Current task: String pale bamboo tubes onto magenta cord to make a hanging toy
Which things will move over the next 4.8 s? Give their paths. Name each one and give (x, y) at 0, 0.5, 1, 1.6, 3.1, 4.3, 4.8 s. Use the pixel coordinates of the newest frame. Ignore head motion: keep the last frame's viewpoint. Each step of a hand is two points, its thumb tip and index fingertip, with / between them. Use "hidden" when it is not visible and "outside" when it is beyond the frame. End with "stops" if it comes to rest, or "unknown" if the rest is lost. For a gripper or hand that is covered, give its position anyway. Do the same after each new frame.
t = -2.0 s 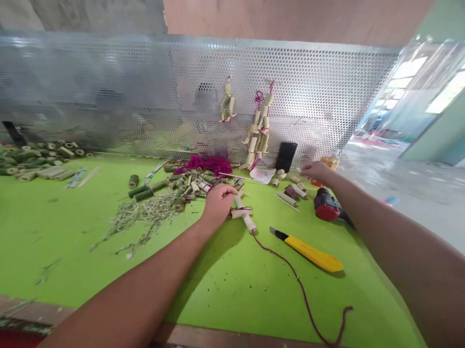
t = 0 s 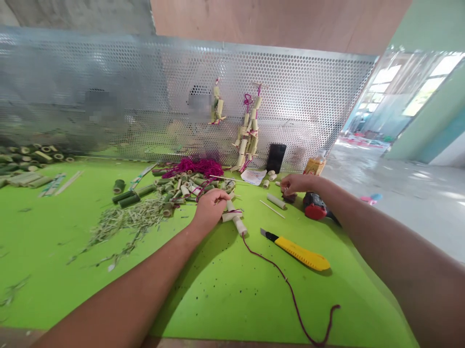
dark brown scrap: (288, 197) (275, 174) (250, 188) stops
right hand: (287, 194)/(285, 192) (275, 168)/(278, 170) (283, 182)/(290, 183) (296, 186)/(288, 178) (278, 184)/(282, 183) (277, 187)/(273, 180) (264, 187)/(264, 184)

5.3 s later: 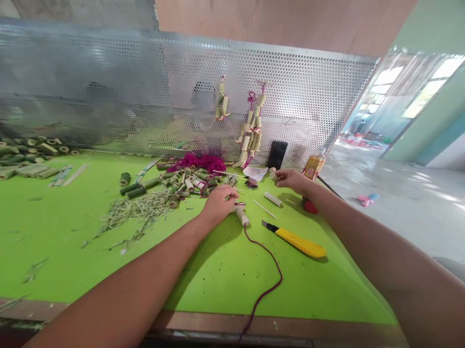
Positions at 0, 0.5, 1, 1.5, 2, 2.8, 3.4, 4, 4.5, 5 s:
magenta cord: (280, 274) (280, 274) (280, 274) (280, 274) (280, 274) (274, 271) (256, 231) (256, 234) (257, 235) (254, 238)
short pale bamboo tube: (276, 179) (284, 193) (287, 200) (284, 201) (270, 210) (284, 203) (279, 217) (287, 213) stops
thin bamboo stick: (227, 197) (232, 200) (241, 204) hidden hidden hidden hidden hidden hidden (251, 207)
left hand: (231, 198)/(238, 200) (236, 199)/(243, 203) (244, 205)/(253, 209) (237, 189)/(241, 187) (237, 192)/(242, 190) (265, 281)/(262, 281) (264, 220)/(262, 219) (256, 222)/(263, 216) (261, 217)/(264, 209) (259, 216)/(262, 206)
right hand: (275, 185)/(272, 179) (275, 199)/(275, 191) (286, 206)/(289, 195) (283, 210)/(282, 195) (266, 221)/(269, 212) (280, 211)/(283, 204) (264, 229)/(265, 222) (270, 222)/(271, 220) (267, 227)/(270, 227) (269, 228)/(278, 231)

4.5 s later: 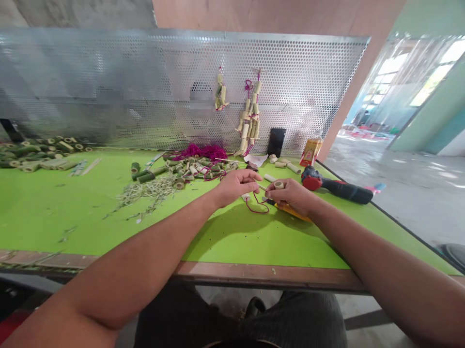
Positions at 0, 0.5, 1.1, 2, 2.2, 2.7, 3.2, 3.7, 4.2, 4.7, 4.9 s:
magenta cord: (257, 210) (254, 213) (254, 213) (256, 212) (256, 212) (256, 213) (258, 209) (255, 207) (254, 209) (248, 211) (246, 213)
short pale bamboo tube: (279, 186) (280, 184) (282, 183) (274, 190) (273, 190) (270, 187) (266, 188) (265, 186) (267, 190) (263, 194) (264, 188)
thin bamboo stick: hidden (249, 181) (249, 184) (248, 188) (249, 191) hidden hidden hidden hidden hidden hidden
left hand: (258, 187)/(261, 182) (257, 187)/(260, 181) (260, 187)/(261, 190) (264, 182)/(266, 185) (264, 185)/(266, 187) (267, 192)/(264, 191) (263, 182)/(267, 182) (261, 180)/(260, 183) (259, 180)/(263, 180) (265, 184)/(258, 190) (264, 180)/(260, 189)
right hand: (264, 195)/(267, 197) (265, 195)/(274, 199) (264, 193)/(272, 196) (271, 199)/(267, 192) (270, 198)/(266, 192) (268, 195)/(271, 189) (261, 193)/(267, 189) (261, 192)/(267, 189) (262, 185)/(262, 191) (258, 182)/(262, 186) (263, 175)/(262, 184)

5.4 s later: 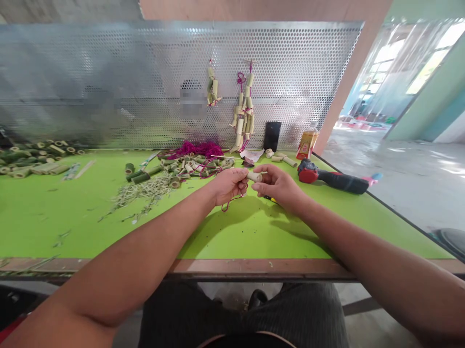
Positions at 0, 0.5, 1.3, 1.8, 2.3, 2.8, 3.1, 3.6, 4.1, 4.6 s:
short pale bamboo tube: (255, 177) (260, 182) (264, 180) (264, 184) stops
left hand: (251, 170)/(249, 178) (256, 180)/(260, 182) (256, 183)/(261, 186) (254, 186)/(262, 188) (252, 187)/(262, 188) (252, 185)/(261, 187) (252, 184)/(263, 182) (252, 185)/(263, 179) (252, 185)/(264, 182) (251, 184)/(262, 184)
right hand: (252, 183)/(255, 174) (258, 191)/(265, 183) (259, 186)/(262, 181) (259, 187)/(261, 183) (258, 188)/(261, 186) (260, 188)/(261, 186) (259, 188)/(260, 186) (260, 189)/(258, 185) (259, 189)/(262, 187) (259, 190)/(262, 188)

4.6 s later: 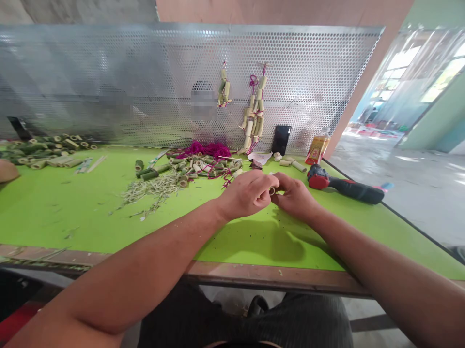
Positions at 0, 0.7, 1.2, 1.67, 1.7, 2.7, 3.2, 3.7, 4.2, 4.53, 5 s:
magenta cord: hidden hidden hidden hidden hidden hidden hidden (239, 214) (239, 211) (240, 199) (244, 206)
short pale bamboo tube: (272, 190) (272, 191) (272, 192) (272, 192) (272, 192) (271, 194) (271, 192) (271, 192) (269, 190) (257, 167) (261, 171)
left hand: (262, 188)/(274, 188) (266, 192)/(275, 194) (261, 188)/(272, 189) (263, 192)/(272, 195) (263, 192)/(272, 195) (262, 193)/(272, 192) (265, 189)/(274, 187) (272, 190)/(270, 193) (270, 192)/(265, 192) (254, 162)/(253, 169) (259, 164)/(255, 173)
right hand: (269, 193)/(272, 192) (272, 194)/(272, 190) (270, 194)/(271, 192) (271, 193)/(270, 191) (271, 194)/(270, 191) (272, 191)/(268, 190) (271, 192)/(265, 191) (271, 192)/(265, 190) (267, 194)/(265, 189) (270, 185)/(271, 177) (276, 179)/(273, 183)

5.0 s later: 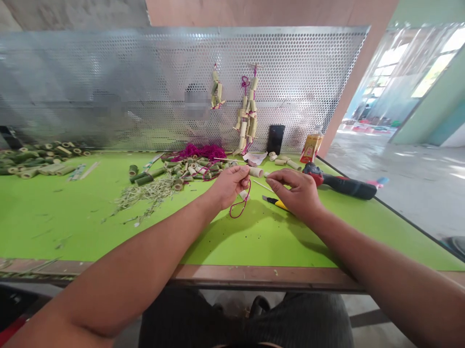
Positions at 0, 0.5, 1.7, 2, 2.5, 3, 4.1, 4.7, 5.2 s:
magenta cord: (239, 208) (240, 210) (237, 209) (236, 211) (232, 214) (231, 213) (228, 208) (226, 212) (230, 203)
short pale bamboo tube: (255, 172) (260, 177) (258, 177) (261, 181) (260, 189) (260, 189) (261, 187) (259, 195) (249, 169)
left hand: (252, 165)/(249, 174) (256, 170)/(252, 179) (255, 168)/(251, 179) (259, 174)/(255, 184) (261, 191)/(260, 197) (259, 193)/(260, 189) (256, 185)/(259, 188) (257, 198)/(253, 204) (246, 163)/(248, 170)
right hand: (270, 180)/(266, 183) (269, 181)/(264, 183) (259, 188)/(264, 177) (258, 189)/(263, 180) (258, 194)/(258, 183) (257, 197)/(262, 186) (259, 194)/(266, 187) (256, 199)/(263, 192) (262, 186)/(262, 178)

